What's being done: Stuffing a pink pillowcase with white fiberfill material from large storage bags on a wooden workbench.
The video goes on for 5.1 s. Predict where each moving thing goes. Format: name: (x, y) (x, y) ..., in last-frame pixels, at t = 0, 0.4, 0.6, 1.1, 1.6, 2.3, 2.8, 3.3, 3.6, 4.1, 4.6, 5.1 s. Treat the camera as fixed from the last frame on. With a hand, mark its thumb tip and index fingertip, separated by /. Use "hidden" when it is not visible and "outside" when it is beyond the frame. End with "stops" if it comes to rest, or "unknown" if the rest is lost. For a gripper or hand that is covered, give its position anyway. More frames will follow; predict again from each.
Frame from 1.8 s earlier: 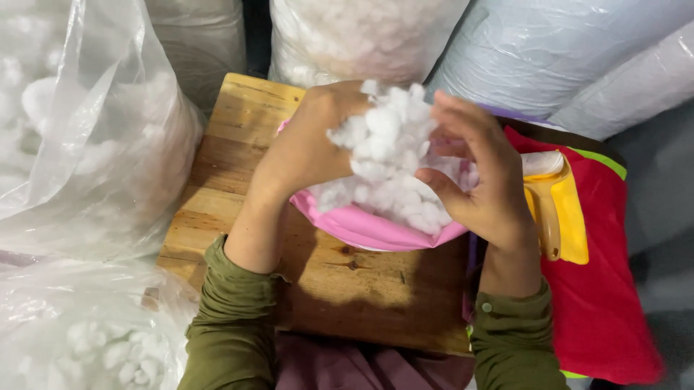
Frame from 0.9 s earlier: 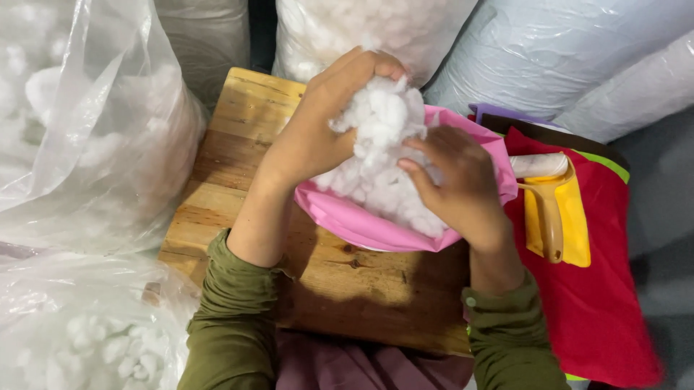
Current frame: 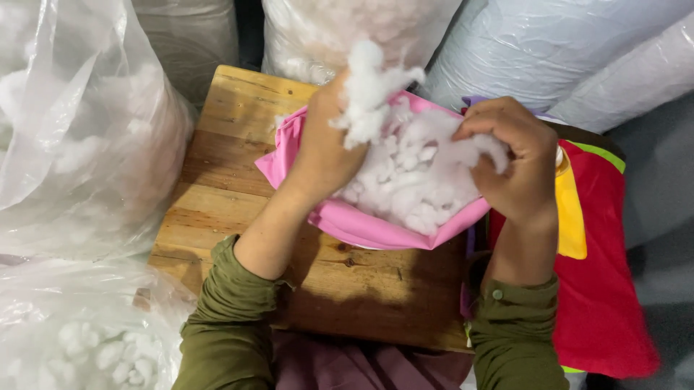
left hand: (374, 97)/(387, 107) (431, 169)/(430, 127) (391, 149)/(410, 113) (327, 128)/(344, 115) (332, 122)/(369, 85) (388, 105)/(416, 48) (415, 156)/(450, 84) (384, 94)/(402, 58) (325, 59)/(330, 23) (290, 54)/(328, 25) (350, 83)/(380, 111) (425, 142)/(427, 110)
right hand: (486, 160)/(463, 140) (430, 155)/(432, 133) (452, 143)/(449, 138) (429, 176)/(422, 161) (366, 181)/(377, 155) (457, 146)/(475, 164) (445, 127)/(470, 142) (407, 166)/(406, 151) (441, 155)/(436, 151) (372, 197)/(362, 180) (394, 158)/(392, 157) (451, 179)/(442, 169)

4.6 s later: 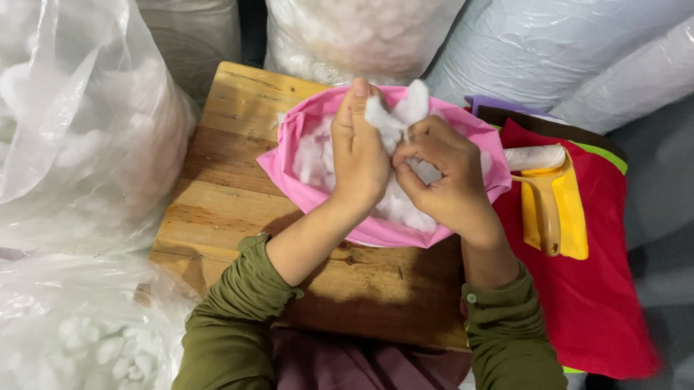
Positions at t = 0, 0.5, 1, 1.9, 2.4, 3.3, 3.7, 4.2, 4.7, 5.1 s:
pink pillowcase: (388, 169) (388, 169) (391, 170) (385, 160) (385, 160) (386, 162) (417, 137) (397, 156) (397, 158) (392, 194)
left hand: (353, 82)/(383, 111) (427, 142)/(430, 110) (347, 164)/(361, 130) (377, 162)/(379, 139) (370, 162)/(376, 142) (300, 128)/(286, 131) (274, 84)/(266, 106) (285, 109)/(289, 137) (303, 139)/(305, 146) (320, 136)/(327, 155)
right hand: (396, 157)/(394, 157) (453, 179)/(444, 169) (451, 172)/(438, 151) (456, 169)/(444, 137) (435, 164)/(422, 140) (483, 160)/(497, 180) (577, 114)/(588, 153) (487, 158)/(476, 162) (456, 188)/(445, 173) (453, 198)/(443, 182)

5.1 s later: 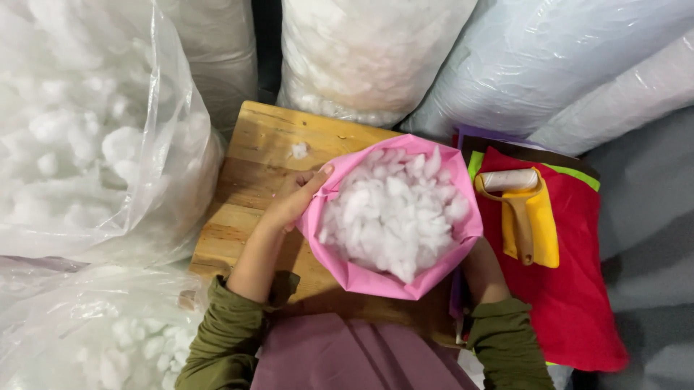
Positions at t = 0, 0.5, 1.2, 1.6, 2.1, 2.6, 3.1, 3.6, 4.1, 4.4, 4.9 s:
pink pillowcase: (390, 217) (389, 230) (393, 240) (394, 232) (388, 248) (388, 248) (391, 243) (394, 240) (383, 251) (386, 229) (382, 221)
small white fiberfill tuft: (299, 151) (299, 151) (299, 151) (299, 151) (299, 151) (321, 144) hidden hidden hidden hidden hidden
small white fiberfill tuft: hidden (399, 143) (399, 143) (399, 143) (399, 143) (424, 156) hidden hidden hidden hidden hidden
left hand: (330, 173)/(335, 186) (367, 155)/(364, 165) (318, 197)/(325, 174) (335, 219)/(338, 214) (287, 161)/(290, 156) (325, 164)/(337, 156) (329, 192)/(338, 190) (328, 212)/(334, 214) (326, 196)/(344, 203) (317, 185)/(320, 180) (309, 177)/(322, 169)
right hand: (443, 219)/(435, 203) (462, 232)/(453, 214) (454, 246)/(446, 226) (455, 249)/(444, 225) (451, 212)/(437, 195) (417, 160)/(417, 151) (505, 225)/(487, 219) (450, 232)/(435, 220) (441, 208)/(422, 196) (446, 201)/(422, 186) (443, 254)/(427, 217)

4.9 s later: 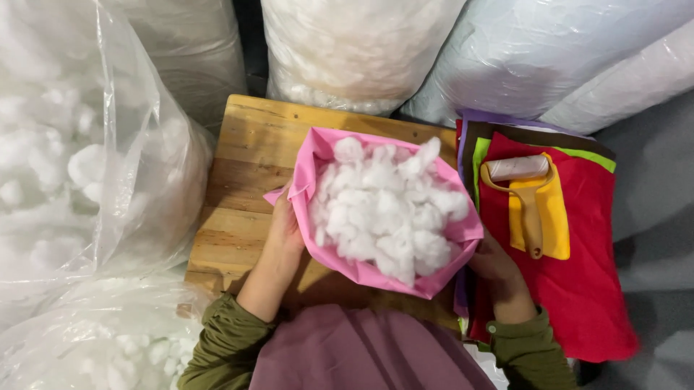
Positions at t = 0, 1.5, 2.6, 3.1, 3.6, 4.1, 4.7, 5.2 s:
pink pillowcase: (384, 211) (357, 200) (342, 199) (360, 199) (357, 209) (369, 187) (392, 187) (400, 201)
left hand: (303, 171)/(317, 161) (319, 243)/(317, 182) (376, 241)/(396, 207) (356, 205)/(357, 181) (264, 159)/(268, 181) (280, 164)/(283, 148) (313, 218)/(308, 214) (317, 188)/(331, 170)
right hand: (447, 249)/(430, 209) (342, 241)/(339, 219) (423, 193)/(419, 192) (472, 181)/(478, 172) (455, 188)/(455, 195) (476, 158)/(478, 154) (506, 203)/(484, 206) (355, 236)/(345, 221)

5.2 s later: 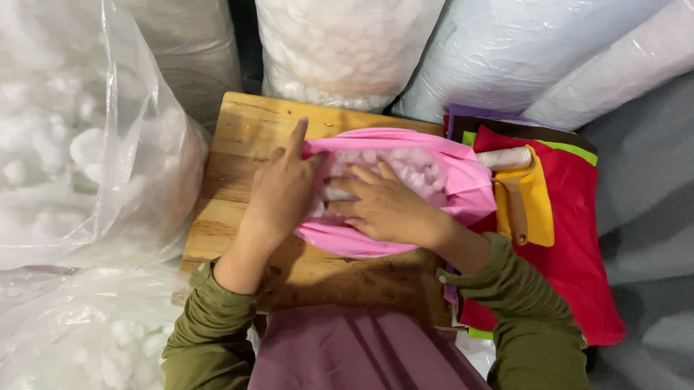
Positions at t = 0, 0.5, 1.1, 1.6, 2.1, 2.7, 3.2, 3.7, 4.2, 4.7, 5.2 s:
pink pillowcase: (390, 192) (360, 188) (367, 187) (363, 188) (367, 192) stops
large handful of white fiberfill: hidden hidden hidden hidden (11, 189) (86, 148) outside (318, 84) (363, 127) (328, 148) (352, 173)
left hand: (310, 179)/(323, 162) (348, 196)/(353, 181) (349, 209)/(349, 193) (306, 235)/(308, 224) (11, 252)/(27, 236) (121, 190)/(63, 159) (97, 166)/outside (304, 196)/(84, 61) (379, 167)/(361, 110) (326, 158)/(321, 123) (344, 186)/(357, 150)
right hand: (347, 224)/(337, 211) (396, 210)/(387, 208) (374, 208)/(358, 189) (362, 215)/(352, 199) (103, 205)/(85, 204) (156, 167)/(138, 157) unknown

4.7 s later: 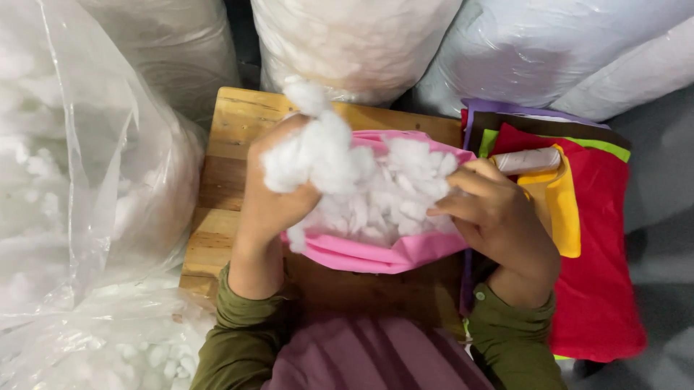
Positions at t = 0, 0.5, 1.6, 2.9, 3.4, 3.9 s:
large handful of white fiberfill: (336, 163) (363, 185) (390, 195) (376, 198) (372, 192) (329, 196)
left hand: (334, 177)/(327, 135) (355, 205)/(369, 161) (389, 211)/(401, 166) (344, 211)/(337, 183) (344, 218)/(350, 185) (322, 209)/(327, 166)
right hand: (446, 205)/(436, 211) (384, 223)/(391, 218) (398, 216)/(403, 200) (432, 185)/(429, 182) (415, 187)/(406, 163) (408, 198)/(402, 191)

